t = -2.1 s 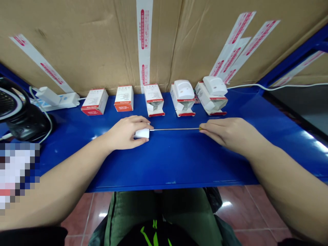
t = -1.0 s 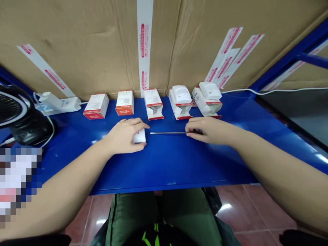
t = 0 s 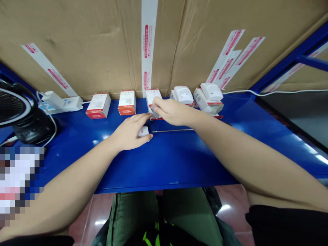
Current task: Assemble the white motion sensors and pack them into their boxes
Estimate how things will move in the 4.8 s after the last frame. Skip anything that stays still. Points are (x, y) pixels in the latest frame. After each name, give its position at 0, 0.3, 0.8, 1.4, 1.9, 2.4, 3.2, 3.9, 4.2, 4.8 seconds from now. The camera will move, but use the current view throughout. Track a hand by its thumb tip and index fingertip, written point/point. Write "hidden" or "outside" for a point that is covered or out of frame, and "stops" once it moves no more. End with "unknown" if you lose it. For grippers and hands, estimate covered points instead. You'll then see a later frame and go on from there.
assembled white motion sensor: (143, 132) (143, 132) (143, 132) (143, 132) (143, 132) (143, 132) (140, 141) (138, 147) (183, 139) (179, 124)
clear plastic bag: (154, 110) (172, 93) (161, 135) (161, 121) (166, 124) (161, 115) (151, 132) (142, 113) (141, 111) (142, 117)
left hand: (151, 135)/(152, 116) (150, 134)/(149, 114) (155, 138)/(161, 128) (147, 128)/(154, 119) (150, 128)/(150, 113) (143, 114)/(143, 112) (152, 140)/(151, 113) (142, 123)/(137, 104) (139, 121)/(137, 105) (142, 127)/(143, 107)
right hand: (153, 108)/(153, 111) (175, 80)/(175, 83) (165, 119)/(176, 114) (172, 126)/(174, 123) (174, 127)/(188, 129) (174, 120)/(177, 117) (157, 151)/(143, 137) (148, 153)/(142, 142) (187, 132)/(174, 116) (177, 130)/(164, 114)

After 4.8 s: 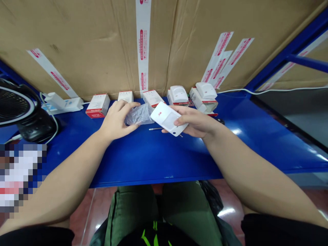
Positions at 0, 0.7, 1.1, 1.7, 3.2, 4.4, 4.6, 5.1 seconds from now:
assembled white motion sensor: (169, 119) (149, 120) (148, 128) (144, 128) (181, 92) (161, 115) (160, 116) hidden
clear plastic bag: (138, 115) (147, 120) (143, 135) (142, 139) (180, 92) (161, 115) (162, 118) hidden
small red and white box: (153, 98) (153, 98) (153, 98) (153, 98) (157, 104) (153, 99) (154, 98) (153, 102)
left hand: (139, 124)/(139, 106) (152, 128)/(153, 115) (147, 116)/(151, 112) (142, 108)/(156, 123) (152, 114)/(154, 107) (152, 117)/(156, 106) (152, 117)/(156, 106) (148, 119)/(154, 109)
right hand: (170, 126)/(158, 111) (160, 116)/(157, 108) (153, 122)/(155, 113) (151, 127)/(157, 118) (184, 88)/(183, 91) (160, 119)/(157, 116) (165, 121)/(158, 116) (159, 106)/(155, 104)

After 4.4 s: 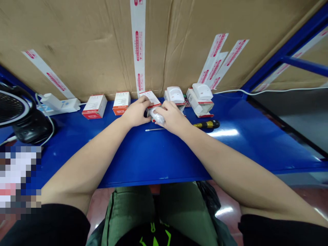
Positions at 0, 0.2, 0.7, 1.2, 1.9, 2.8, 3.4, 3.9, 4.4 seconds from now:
white sensor front cover: (175, 94) (175, 94) (175, 94) (175, 94) (175, 94) (175, 94) (174, 94) (157, 106) (141, 130)
white sensor back housing: hidden hidden hidden hidden hidden hidden (174, 99) (156, 112) (141, 134)
left hand: (148, 118)/(153, 107) (149, 118)/(153, 107) (145, 120)/(151, 110) (147, 113)/(152, 109) (145, 112)/(151, 109) (144, 111)/(150, 108) (145, 109)/(149, 102) (146, 119)/(152, 97) (138, 137)/(145, 124)
right hand: (156, 120)/(154, 117) (161, 122)/(154, 117) (156, 107)/(151, 105) (157, 114)/(155, 111) (157, 117)/(153, 116) (152, 107)/(150, 109) (168, 102)/(174, 94) (157, 119)/(158, 107) (148, 141)/(144, 127)

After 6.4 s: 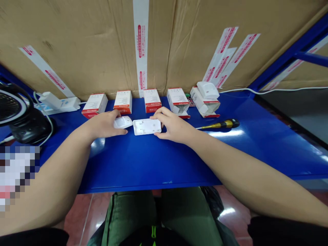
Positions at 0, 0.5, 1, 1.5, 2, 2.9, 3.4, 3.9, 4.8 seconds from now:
white sensor back housing: (147, 126) (143, 125) (141, 123) (139, 121) (145, 140) (148, 142) stops
red circuit board with green battery: (190, 102) (190, 102) (190, 102) (190, 102) (190, 102) (190, 102) (190, 102) (189, 97) (201, 67)
left hand: (125, 131)/(121, 119) (130, 126)/(132, 124) (129, 122)/(127, 126) (129, 121)/(132, 122) (134, 133)/(137, 135) (144, 152)/(145, 140) (139, 128)/(136, 130) (136, 130)/(134, 132) (135, 121)/(136, 120)
right hand: (156, 133)/(147, 121) (154, 129)/(144, 123) (154, 125)/(142, 122) (152, 122)/(143, 123) (154, 133)/(153, 135) (181, 111)/(178, 112) (190, 103)/(187, 104) (187, 104)/(188, 102) (199, 60)/(203, 62)

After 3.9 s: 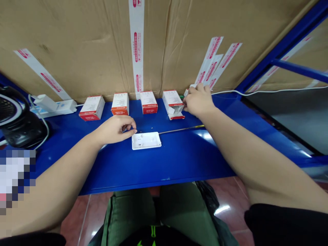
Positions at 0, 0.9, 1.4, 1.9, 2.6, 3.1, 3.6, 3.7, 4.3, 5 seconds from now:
white sensor back housing: (146, 141) (146, 141) (146, 141) (146, 141) (146, 141) (146, 141) (149, 138) (150, 134) (151, 132) (154, 128)
red circuit board with green battery: (183, 99) (192, 73) (161, 106) (159, 110) (151, 128) (141, 134) (148, 133) (149, 130) (150, 129) (153, 125)
left hand: (135, 130)/(133, 133) (134, 122)/(134, 121) (146, 140)/(154, 122) (137, 121)/(146, 114) (144, 139)/(147, 123) (135, 141)/(138, 130) (143, 141)/(145, 130) (144, 139)/(145, 125) (147, 137)/(149, 120) (146, 134)/(145, 121)
right hand: (182, 106)/(183, 103) (191, 66)/(195, 67) (172, 98)/(174, 97) (171, 106)/(174, 103) (159, 134)/(158, 132) (156, 150)/(148, 128) (154, 143)/(150, 128) (154, 141)/(152, 126) (154, 132)/(154, 127) (157, 130)/(159, 120)

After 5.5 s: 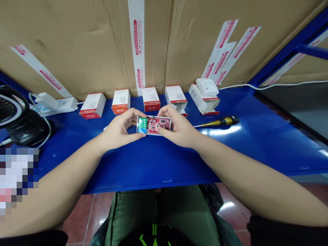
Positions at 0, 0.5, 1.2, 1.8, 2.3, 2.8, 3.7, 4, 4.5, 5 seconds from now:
white sensor back housing: (154, 128) (153, 129) (150, 134) (149, 150) (148, 149) (148, 149) (149, 148) (153, 147) (152, 144) (150, 145)
red circuit board with green battery: (154, 125) (153, 127) (150, 132) (149, 147) (148, 146) (148, 146) (149, 145) (153, 145) (151, 142) (150, 143)
left hand: (146, 136)/(144, 121) (144, 133)/(141, 121) (146, 131)/(139, 128) (121, 136)/(121, 121) (118, 131)/(120, 119) (128, 129)/(127, 130) (139, 154)/(142, 144) (144, 156)/(146, 143) (144, 155)/(144, 142) (144, 155)/(144, 141)
right hand: (157, 131)/(159, 119) (156, 132)/(160, 121) (152, 144)/(150, 127) (151, 160)/(146, 143) (151, 129)/(146, 130) (142, 129)/(142, 135) (167, 120)/(170, 118) (163, 135)/(162, 137) (157, 140)/(158, 144) (158, 140)/(161, 145)

